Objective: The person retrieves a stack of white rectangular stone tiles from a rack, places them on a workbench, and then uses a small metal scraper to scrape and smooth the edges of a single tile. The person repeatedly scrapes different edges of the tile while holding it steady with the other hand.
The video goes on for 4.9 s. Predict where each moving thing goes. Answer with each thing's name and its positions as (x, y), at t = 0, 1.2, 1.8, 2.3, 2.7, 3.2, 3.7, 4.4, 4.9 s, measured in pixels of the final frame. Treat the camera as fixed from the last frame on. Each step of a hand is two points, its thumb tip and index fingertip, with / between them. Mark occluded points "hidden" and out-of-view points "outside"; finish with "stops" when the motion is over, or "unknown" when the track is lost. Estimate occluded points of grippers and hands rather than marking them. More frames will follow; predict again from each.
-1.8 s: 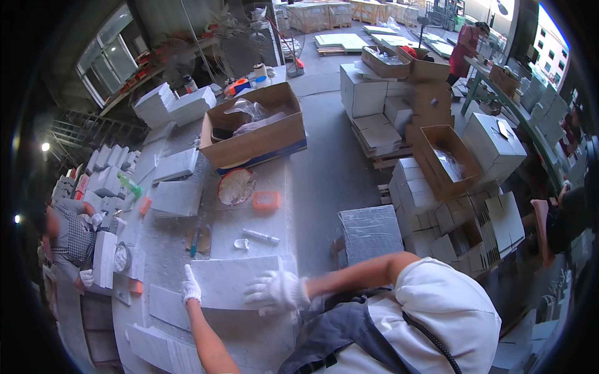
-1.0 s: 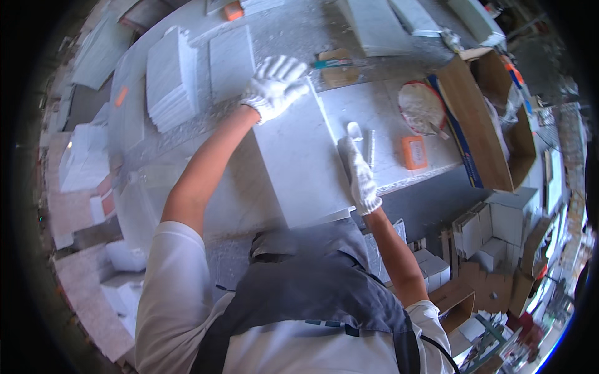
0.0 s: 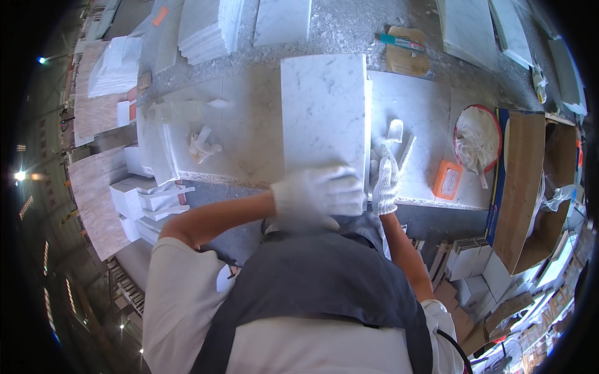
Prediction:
white marble tile: (324, 129) (331, 134) (331, 134) (329, 128) (326, 125) (320, 93) (242, 93) (159, 143) (155, 146)
left hand: (336, 218)/(361, 199) (273, 193)/(268, 176) (279, 176)/(277, 164) (298, 157)/(293, 145) (286, 139)/(295, 138) (262, 128)/(268, 119) (184, 159)/(186, 143) (147, 166)/(152, 161) (123, 158)/(121, 151)
right hand: (387, 161)/(380, 150) (387, 216)/(395, 200) (371, 225)/(382, 213) (347, 213)/(362, 200) (337, 220)/(340, 211) (363, 216)/(372, 205) (359, 188)/(364, 169) (354, 161)/(363, 148) (301, 183)/(306, 157)

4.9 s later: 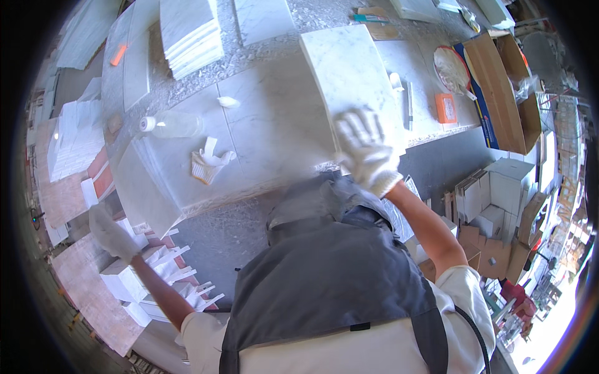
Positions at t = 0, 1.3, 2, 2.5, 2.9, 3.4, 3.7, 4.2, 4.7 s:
small metal scraper: (467, 93) (467, 93) (467, 93) (467, 93) (458, 83) (453, 80) (449, 80) (452, 76) (442, 74)
left hand: (112, 207)/(108, 201) (358, 166)/(374, 132) (347, 162)/(351, 139) (362, 144)/(368, 129) stops
right hand: (344, 148)/(342, 119) (420, 163)/(416, 154) (422, 161)/(428, 150) (465, 103)/(473, 95) (437, 78)/(438, 67) (452, 84)/(454, 75) (450, 87)/(449, 79) (459, 85)/(459, 81) (448, 82)/(447, 79)

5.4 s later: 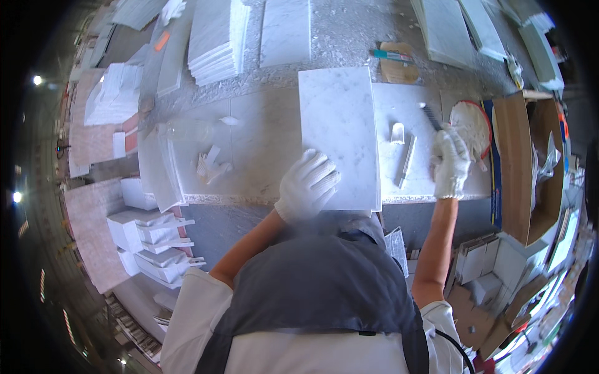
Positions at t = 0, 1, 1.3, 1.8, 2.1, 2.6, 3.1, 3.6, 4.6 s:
small metal scraper: (431, 118) (337, 112) (348, 145) (329, 127) (317, 116) (314, 102) (312, 100) (310, 101) (325, 133)
small white glue bottle: (229, 121) (229, 121) (233, 120) (235, 121) (239, 121) (238, 123) (239, 122) (248, 118) (277, 108)
left hand: (332, 187)/(335, 176) (249, 138)/(230, 132) (247, 129)/(229, 116) (252, 123)/(246, 111) (263, 128)/(253, 113) (258, 129)/(253, 116) (260, 130)/(255, 115) (265, 128)/(264, 111) (287, 123)/(290, 107)
right hand: (443, 134)/(444, 127) (351, 129)/(356, 118) (344, 172)/(344, 159) (336, 141)/(343, 123) (325, 130)/(329, 114) (322, 120)/(323, 104) (318, 121)/(318, 101) (315, 124)/(311, 104) (333, 164)/(330, 139)

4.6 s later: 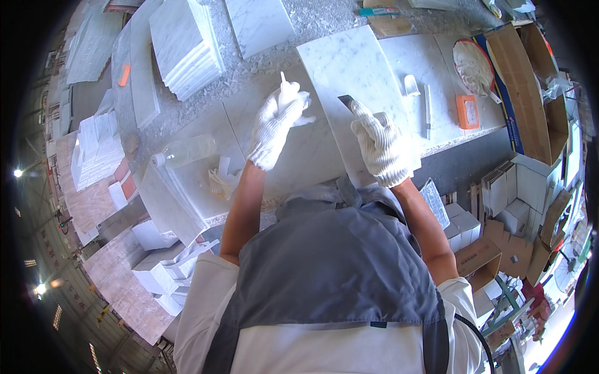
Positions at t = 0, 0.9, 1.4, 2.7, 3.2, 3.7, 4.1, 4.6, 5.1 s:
small metal scraper: (348, 103) (346, 103) (345, 103) (346, 104) (383, 131) (439, 175) (435, 185) (476, 109) (460, 78)
small white glue bottle: (287, 91) (295, 87) (298, 86) (298, 86) (290, 88) (290, 100) (368, 104) (361, 113) (344, 105)
left hand: (299, 105)/(294, 88) (293, 99)/(289, 80) (293, 97)/(290, 79) (295, 102)/(290, 80) (295, 104)/(280, 82) (308, 112)/(294, 91) (368, 115)/(365, 95) (363, 130)/(359, 117) (347, 115)/(339, 97)
right hand: (363, 134)/(355, 109) (362, 132)/(354, 107) (362, 132)/(353, 106) (356, 129)/(353, 109) (392, 151)/(397, 128) (436, 186)/(431, 179) (434, 197)/(429, 193) (476, 123)/(478, 115) (464, 87)/(465, 81)

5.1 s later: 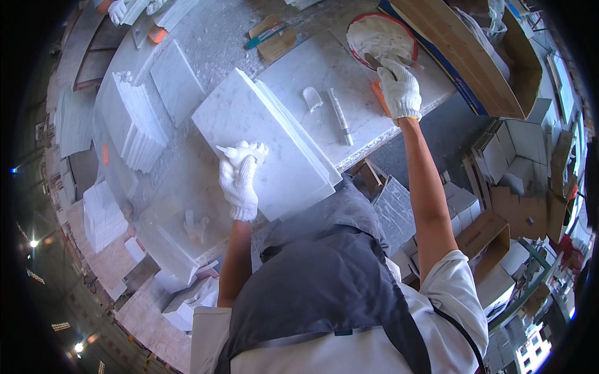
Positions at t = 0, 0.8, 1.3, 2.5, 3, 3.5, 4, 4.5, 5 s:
small metal scraper: (373, 62) (370, 101) (326, 196) (309, 195) (302, 186) (300, 186) (302, 186) (324, 211) (327, 210)
small white glue bottle: (234, 154) (248, 146) (238, 199) (239, 206) (238, 206) (241, 203) (248, 192) (268, 191) (278, 189)
left hand: (247, 158)/(238, 144) (257, 156)/(251, 141) (247, 211)/(244, 194) (252, 220)/(245, 202) (251, 219)/(243, 200) (253, 214)/(242, 195) (256, 201)/(245, 183) (267, 201)/(261, 183) (272, 199)/(272, 184)
right hand: (381, 70)/(382, 62) (383, 115)/(381, 105) (333, 213)/(339, 199) (313, 215)/(319, 196) (307, 206)/(310, 186) (306, 209)/(307, 188) (304, 208)/(307, 189) (322, 229)/(330, 210) (326, 230)/(334, 212)

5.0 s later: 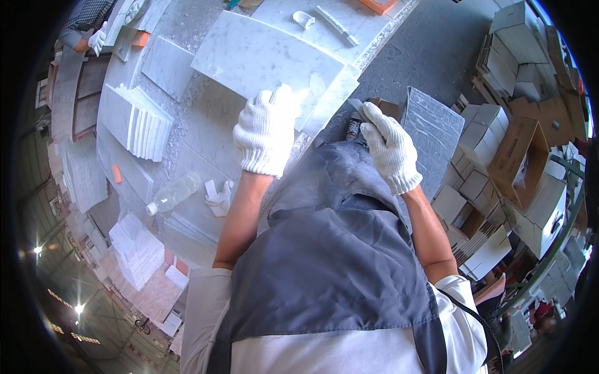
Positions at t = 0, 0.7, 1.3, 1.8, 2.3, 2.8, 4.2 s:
small metal scraper: (358, 106) (359, 106) (359, 104) (358, 104) (363, 104) (320, 126) (302, 83)
small white glue bottle: (296, 97) (297, 96) (299, 95) (299, 95) (275, 98) (222, 152) hidden
left hand: (293, 110)/(289, 95) (296, 103)/(286, 99) (297, 101)/(286, 101) (297, 99)/(287, 101) (279, 109)/(261, 91) (232, 144)/(218, 144) (228, 77)/(207, 64)
right hand: (365, 128)/(366, 109) (367, 127)/(368, 109) (367, 128)/(368, 108) (366, 126)/(367, 107) (372, 123)/(374, 104) (325, 146)/(320, 141) (312, 94)/(307, 93)

